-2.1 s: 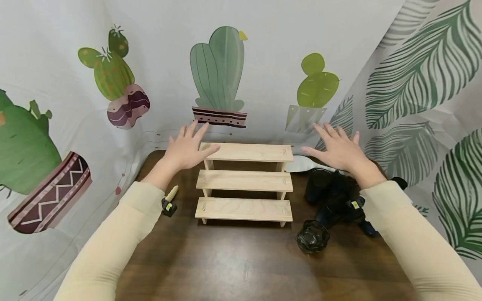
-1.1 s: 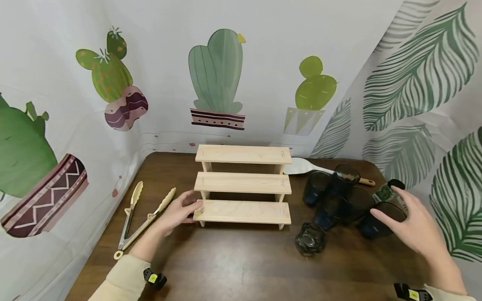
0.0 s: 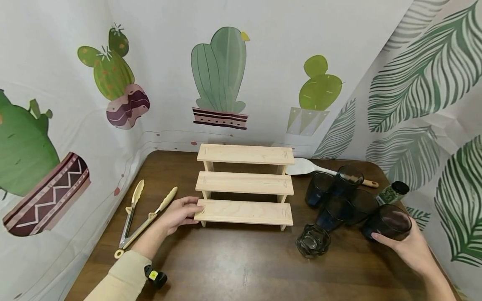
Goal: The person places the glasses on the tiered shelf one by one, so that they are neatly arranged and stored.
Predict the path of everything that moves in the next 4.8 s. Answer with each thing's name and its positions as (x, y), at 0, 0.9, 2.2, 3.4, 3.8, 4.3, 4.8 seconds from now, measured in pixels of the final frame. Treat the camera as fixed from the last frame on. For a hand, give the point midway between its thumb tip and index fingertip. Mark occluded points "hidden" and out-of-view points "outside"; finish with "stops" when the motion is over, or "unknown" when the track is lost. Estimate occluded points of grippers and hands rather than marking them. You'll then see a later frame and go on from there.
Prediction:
blue-gray tall glass: (386, 223) (408, 206) (313, 140) (231, 135) (222, 135) stops
right hand: (381, 224) (408, 202) (315, 137) (231, 132) (223, 132) (233, 130) (265, 134)

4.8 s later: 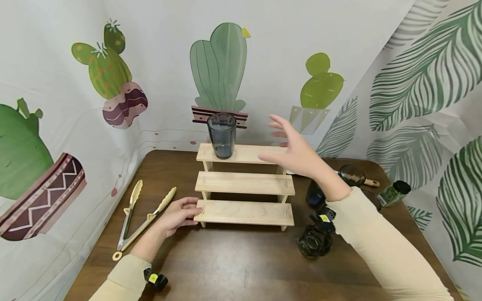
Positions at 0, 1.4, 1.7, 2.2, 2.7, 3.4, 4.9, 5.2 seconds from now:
blue-gray tall glass: (362, 206) (362, 206) (362, 206) (362, 207) (363, 207) (385, 199) (313, 142) (294, 137)
right hand: (265, 134) (373, 198) (364, 204) (358, 209) (362, 209) (383, 198) (314, 141) (295, 136)

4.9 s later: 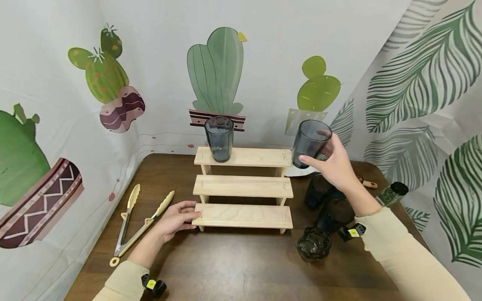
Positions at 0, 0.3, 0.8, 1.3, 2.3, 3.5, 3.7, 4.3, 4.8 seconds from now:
blue-gray tall glass: (310, 144) (291, 139) (275, 140) stops
blue-gray glass: (334, 216) (334, 216) (334, 216) (334, 216) (334, 216) (335, 217) (335, 217) (342, 216) (346, 202)
right hand: (311, 143) (292, 139) (275, 140) (284, 137) (341, 184) (334, 218) (333, 218) (340, 215) (342, 202)

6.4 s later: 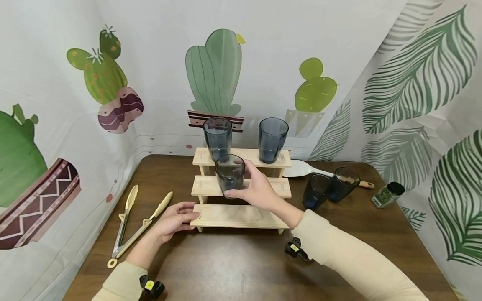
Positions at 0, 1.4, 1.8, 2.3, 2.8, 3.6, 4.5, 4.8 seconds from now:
blue-gray glass: (230, 175) (217, 173) stops
blue-gray glass: (317, 191) (317, 191) (317, 191) (317, 191) (321, 191) (320, 191) (317, 177) (302, 176)
right hand: (230, 177) (248, 183) (286, 179) (318, 175) (322, 184) (317, 192) (312, 180) (298, 178)

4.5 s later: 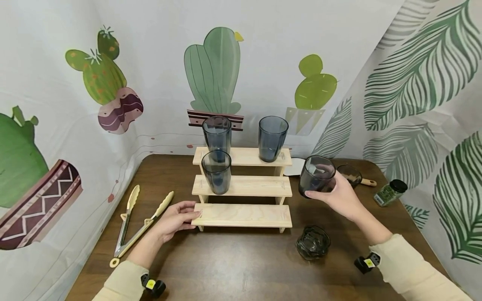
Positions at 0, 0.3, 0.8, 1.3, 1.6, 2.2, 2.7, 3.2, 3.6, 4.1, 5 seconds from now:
blue-gray glass: (316, 176) (301, 175) (284, 172) (276, 171) stops
right hand: (312, 178) (298, 177) (282, 177) (273, 175) (271, 174) (288, 178) (306, 211) (311, 241) (311, 241) (313, 241) (308, 241)

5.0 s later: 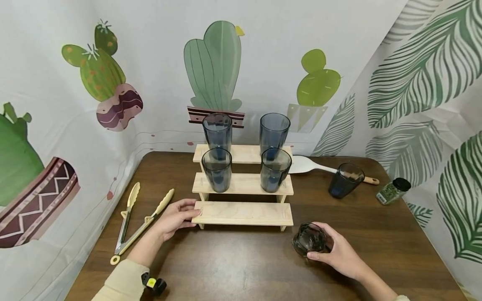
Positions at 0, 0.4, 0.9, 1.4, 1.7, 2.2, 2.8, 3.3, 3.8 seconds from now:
short faceted smoky glass: (310, 240) (308, 236) (302, 230) (275, 221) (253, 216) (227, 211) (220, 209) stops
right hand: (309, 240) (307, 235) (301, 229) (273, 219) (251, 215) (224, 211) (219, 208) (233, 213) (280, 216)

